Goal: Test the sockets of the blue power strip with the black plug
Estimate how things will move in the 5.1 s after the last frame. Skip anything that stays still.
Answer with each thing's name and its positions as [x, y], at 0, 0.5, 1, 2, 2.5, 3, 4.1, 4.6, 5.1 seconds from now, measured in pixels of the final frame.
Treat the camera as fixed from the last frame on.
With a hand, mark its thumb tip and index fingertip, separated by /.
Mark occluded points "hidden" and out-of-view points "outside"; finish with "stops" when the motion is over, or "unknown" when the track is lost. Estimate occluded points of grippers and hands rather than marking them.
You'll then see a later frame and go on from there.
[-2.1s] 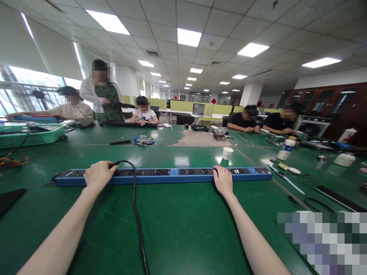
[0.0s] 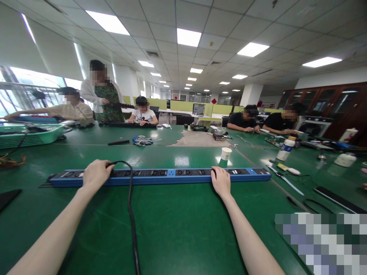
black plug with cable: [107, 166] [102, 156] [114, 166] [116, 168] [115, 160] [137, 164] [136, 170] [142, 171] [143, 172]
left hand: [116, 164]/[112, 164] [115, 155]/[109, 155] [123, 162]/[119, 164] [125, 165]/[117, 167] [123, 157]/[117, 159] [143, 165]/[144, 162] [139, 170]/[141, 168] [143, 173]/[146, 173] [145, 173]/[146, 175]

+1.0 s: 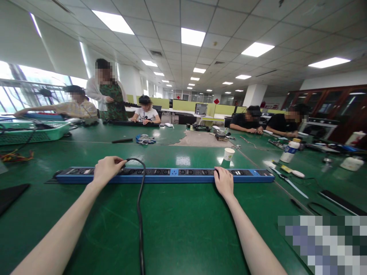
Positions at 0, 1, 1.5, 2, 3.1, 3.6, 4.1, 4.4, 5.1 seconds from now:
black plug with cable: [119, 163] [120, 165] [120, 157] [141, 162] [140, 168] [146, 169] [147, 170] [146, 169] [172, 169]
left hand: [127, 160]/[123, 161] [129, 163]/[121, 165] [128, 155]/[121, 156] [147, 163]/[148, 161] [143, 168]/[145, 166] [147, 171]/[150, 171] [149, 172]/[149, 173] [150, 168]/[146, 168] [174, 170]/[173, 166]

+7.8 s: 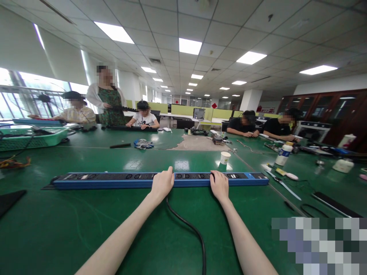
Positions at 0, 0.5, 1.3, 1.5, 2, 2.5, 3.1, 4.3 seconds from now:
black plug with cable: [170, 176] [180, 160] [203, 173] [201, 174] [194, 178] [193, 176] [216, 173] [213, 170]
left hand: [174, 173]/[172, 172] [182, 163]/[179, 158] [192, 179]/[199, 173] [185, 186]/[188, 175] [182, 188]/[186, 176] stops
right hand: [213, 175]/[211, 172] [210, 163]/[207, 162] [203, 166]/[202, 167] [202, 168]/[202, 170] [194, 172]/[194, 171] [193, 172]/[194, 172] [220, 168]/[216, 168] [212, 166]/[215, 169]

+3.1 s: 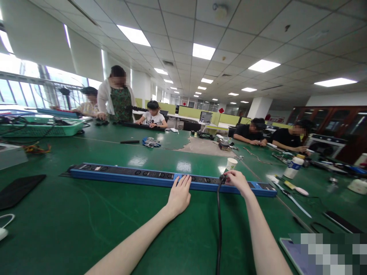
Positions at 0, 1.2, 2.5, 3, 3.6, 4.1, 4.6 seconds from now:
black plug with cable: [224, 179] [220, 175] [216, 177] [219, 168] [254, 176] [233, 178] [230, 181]
right hand: [228, 174]/[224, 174] [220, 171]/[222, 175] [214, 173]/[217, 176] [217, 165]/[218, 166] [251, 170]/[250, 169] [236, 179]/[234, 175] [234, 182]/[232, 178]

